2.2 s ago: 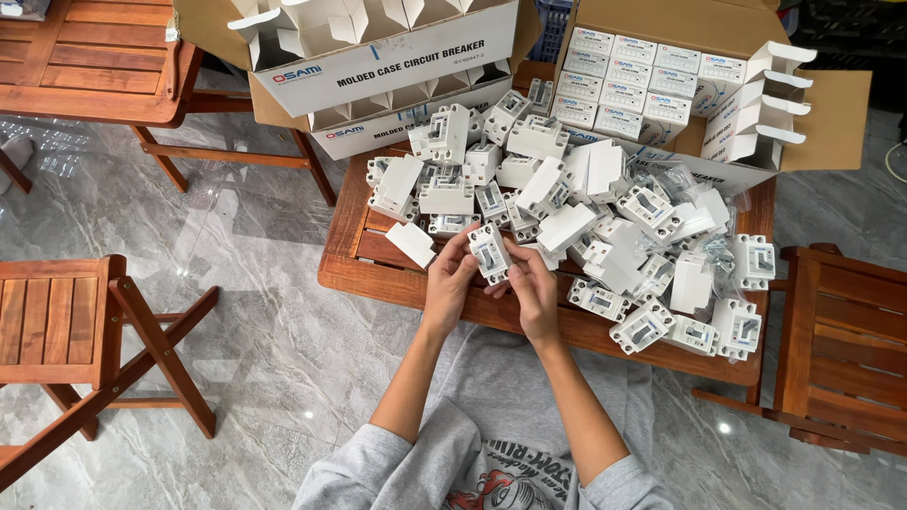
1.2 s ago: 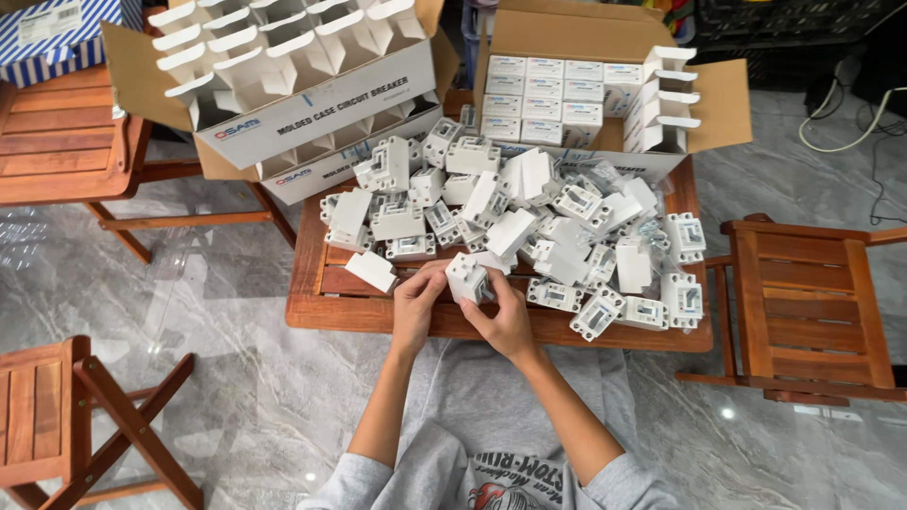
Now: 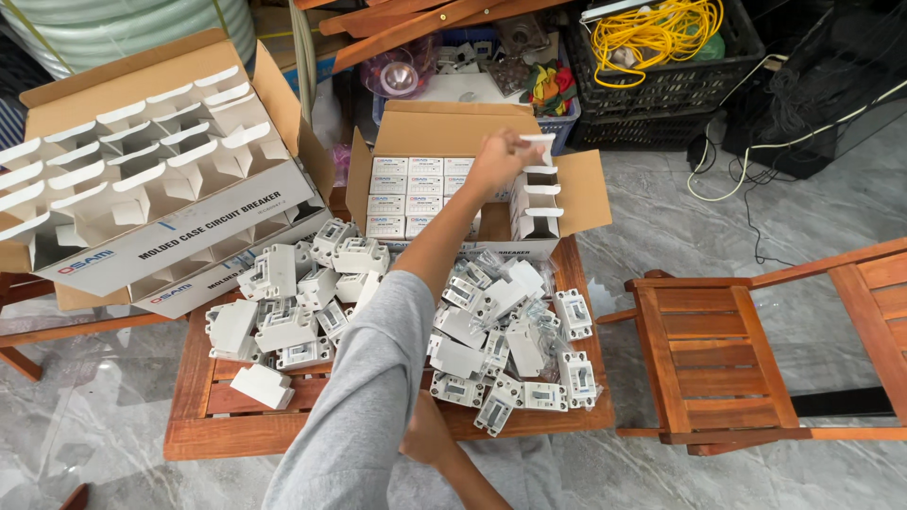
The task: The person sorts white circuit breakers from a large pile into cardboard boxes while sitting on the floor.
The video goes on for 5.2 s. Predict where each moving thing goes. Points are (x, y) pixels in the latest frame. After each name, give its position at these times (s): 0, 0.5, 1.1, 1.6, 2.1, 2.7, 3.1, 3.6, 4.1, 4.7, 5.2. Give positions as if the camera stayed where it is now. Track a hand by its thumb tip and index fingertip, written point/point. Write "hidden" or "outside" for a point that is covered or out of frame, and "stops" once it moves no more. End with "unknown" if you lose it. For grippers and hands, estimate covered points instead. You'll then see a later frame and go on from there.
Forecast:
white circuit breaker: (378, 405) (385, 401) (349, 409) (293, 416) (291, 416) (291, 420) (297, 422) (316, 415) (319, 411) (316, 415) (314, 417)
small white cardboard box: (531, 153) (396, 204) (318, 390) (315, 404) (310, 409) (311, 399) (323, 401) (337, 398) stops
small clear bag of screws: hidden hidden hidden hidden hidden hidden hidden hidden (487, 283) (446, 305) (358, 381)
left hand: (546, 146)/(530, 152) (383, 204)/(374, 184) (286, 410)/(289, 385) (288, 410)/(295, 381) (267, 408)/(295, 383) (287, 412)/(296, 382) (303, 424)/(271, 403) (323, 426)/(289, 387) (326, 432)/(296, 386) (323, 432)/(294, 387) (318, 430)/(292, 386)
right hand: (374, 424)/(384, 425) (382, 422)/(386, 386) (330, 438)/(352, 384) (280, 443)/(300, 391) (286, 440)/(274, 401) (306, 435)/(303, 414) (325, 432)/(326, 403) (343, 414)/(342, 391) (493, 285)/(503, 282) (460, 287)/(471, 281) (371, 377)/(370, 368)

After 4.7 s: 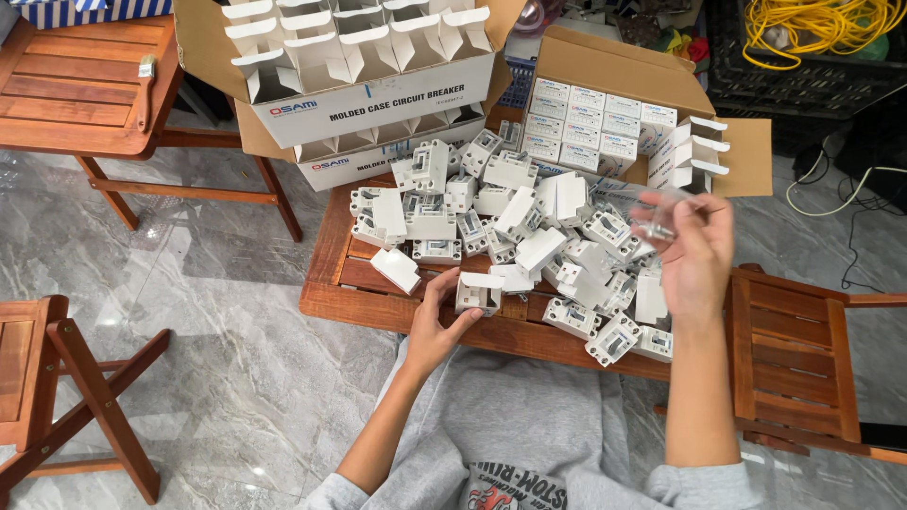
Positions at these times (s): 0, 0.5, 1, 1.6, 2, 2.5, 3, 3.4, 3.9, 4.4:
small white cardboard box: (479, 292) (478, 293) (477, 292) (481, 288) (481, 287) (482, 289) (478, 293) (479, 295) (482, 293) (523, 297)
small clear bag of screws: (655, 220) (551, 269) (486, 301) hidden hidden hidden hidden hidden hidden hidden
left hand: (481, 313)/(456, 270) (479, 310)/(455, 268) (479, 311)/(456, 268) (481, 313)/(461, 274) (477, 314)/(457, 279) (474, 310)/(471, 292) (477, 310)/(461, 284) (478, 312)/(468, 278) (476, 304)/(468, 272) (499, 303)/(516, 272)
right hand: (681, 203)/(691, 201) (568, 268)/(565, 261) (487, 314)/(481, 308) (502, 291)/(489, 287) (494, 296)/(486, 282) (492, 305)/(490, 294) (490, 299)/(482, 291) (492, 304)/(482, 295) (484, 314)/(486, 299) (530, 315)/(524, 281)

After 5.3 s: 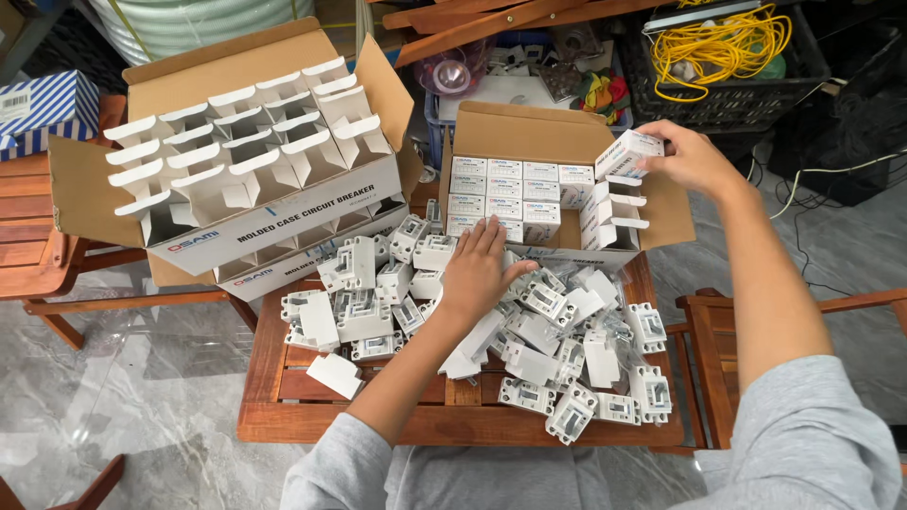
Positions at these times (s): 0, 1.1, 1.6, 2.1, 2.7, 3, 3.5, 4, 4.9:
small white cardboard box: (629, 156) (608, 176) stops
white circuit breaker: (571, 415) (571, 415) (571, 415) (571, 415) (570, 413) (449, 387) (417, 365) (418, 366) (421, 378)
left hand: (536, 267)/(501, 231) (534, 263)/(500, 234) (446, 369)/(444, 346) (434, 463)/(443, 445) (451, 466)/(460, 448) (428, 401)/(441, 374) (401, 366)/(417, 345) (402, 365)/(418, 345) (402, 371)/(414, 365)
right hand: (635, 166)/(635, 133) (646, 212)/(630, 187) (568, 298)/(555, 282) (650, 385)/(651, 375) (549, 429)/(573, 444) (436, 414)/(468, 412) (411, 405)/(432, 374) stops

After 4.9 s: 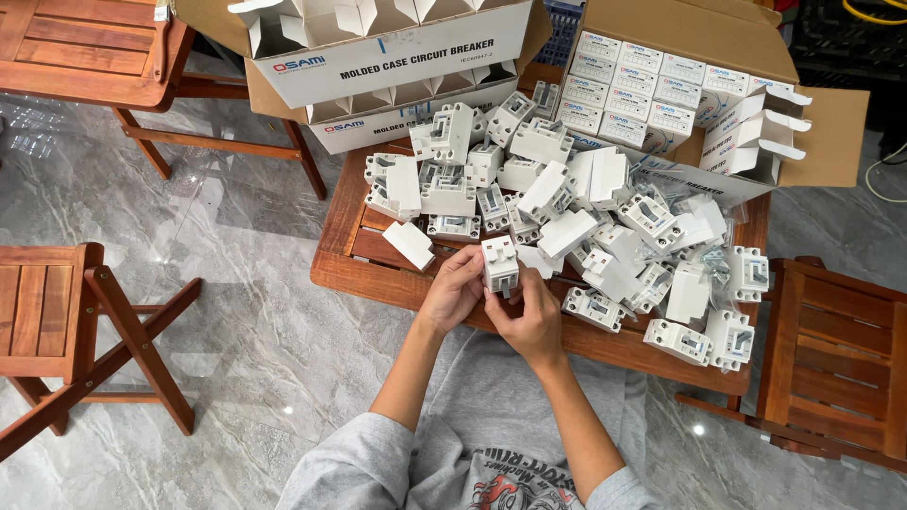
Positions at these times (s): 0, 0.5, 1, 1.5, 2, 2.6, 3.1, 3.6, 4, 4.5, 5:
left hand: (482, 254)/(494, 252) (481, 252)/(485, 220) (480, 252)/(487, 224) (481, 254)/(490, 226) (482, 260)/(490, 234) (475, 253)/(484, 231) (478, 253)/(493, 239) stops
right hand: (490, 288)/(512, 263) (490, 289)/(515, 256) (491, 287)/(518, 258) (492, 289)/(526, 259) (488, 289)/(514, 268) (498, 285)/(529, 258) (499, 285)/(531, 258) (505, 285)/(535, 258) (501, 287)/(532, 255) (503, 288)/(523, 253) (509, 288)/(524, 257)

